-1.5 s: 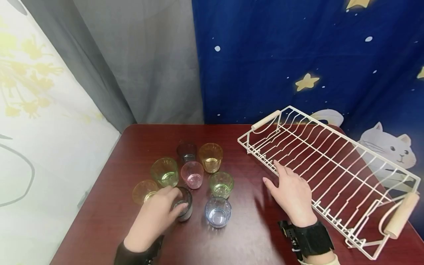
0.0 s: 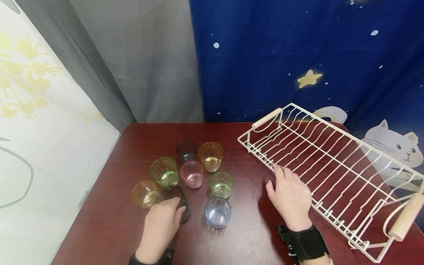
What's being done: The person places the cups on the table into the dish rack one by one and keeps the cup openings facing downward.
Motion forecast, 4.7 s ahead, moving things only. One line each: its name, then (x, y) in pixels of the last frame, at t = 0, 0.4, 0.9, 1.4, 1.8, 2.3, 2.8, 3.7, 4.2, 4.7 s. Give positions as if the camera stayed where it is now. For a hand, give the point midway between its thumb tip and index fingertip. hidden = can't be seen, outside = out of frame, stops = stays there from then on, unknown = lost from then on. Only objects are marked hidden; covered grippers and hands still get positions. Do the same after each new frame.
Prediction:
dark gray glass cup: (176, 202) (176, 194) (184, 181) (202, 174) (210, 174) (215, 175) (219, 174) (226, 171) (226, 165) (252, 138)
left hand: (184, 208) (178, 194) (183, 178) (201, 174) (207, 173) (211, 173) (214, 171) (216, 176) (210, 176) (176, 179)
right hand: (276, 172) (275, 171) (274, 169) (264, 164) (239, 171) (230, 178) (233, 175) (238, 170) (236, 164) (257, 132)

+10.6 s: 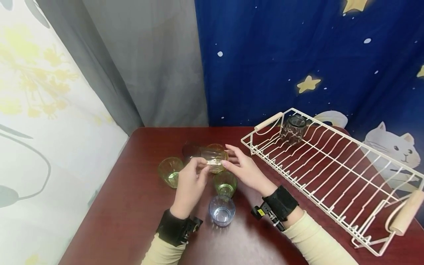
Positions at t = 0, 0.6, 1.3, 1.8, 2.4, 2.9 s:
amber glass cup: (213, 158) (220, 156) (225, 150) (237, 136) (262, 124) (281, 122)
left hand: (211, 165) (217, 164) (216, 160) (214, 173) (222, 195) (230, 209)
right hand: (227, 153) (231, 156) (235, 144) (244, 125) (266, 114) (284, 114)

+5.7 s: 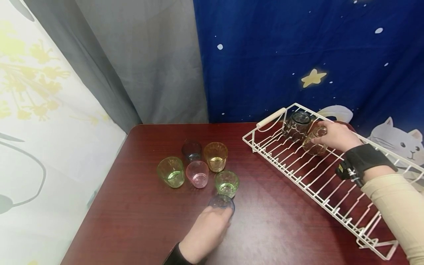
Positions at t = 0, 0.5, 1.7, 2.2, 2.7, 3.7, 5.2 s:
blue glass cup: (223, 205) (212, 197) (203, 171) (210, 164) (221, 164) (226, 163) (247, 149)
left hand: (233, 221) (220, 209) (210, 176) (212, 167) (218, 167) (223, 167) (209, 162)
right hand: (319, 132) (313, 127) (264, 128) (248, 139) (236, 158) (235, 163) (255, 142)

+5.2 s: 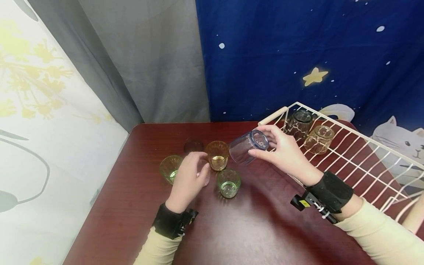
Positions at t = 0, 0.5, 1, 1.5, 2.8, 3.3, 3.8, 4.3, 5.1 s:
blue glass cup: (248, 146) (269, 138) (285, 135) (303, 133) (344, 138) (348, 142) (341, 148) (338, 151) (337, 151)
left hand: (210, 160) (194, 162) (188, 165) (187, 169) stops
right hand: (257, 140) (275, 132) (293, 128) (313, 126) (358, 130) (364, 135) (353, 141) (350, 146) (350, 144)

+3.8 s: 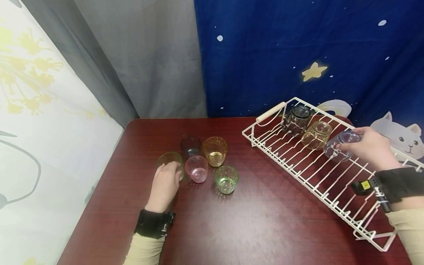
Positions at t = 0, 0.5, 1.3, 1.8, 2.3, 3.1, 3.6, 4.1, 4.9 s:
green glass cup: (171, 164) (171, 164) (171, 164) (170, 164) (167, 161) (174, 155) (196, 158) (215, 160) (230, 162)
left hand: (183, 169) (183, 169) (183, 169) (182, 167) (175, 162) (177, 156) (193, 156) (207, 160) (220, 163)
right hand: (351, 138) (348, 142) (348, 141) (351, 129) (333, 124) (300, 129) (280, 137) (263, 147) (248, 159)

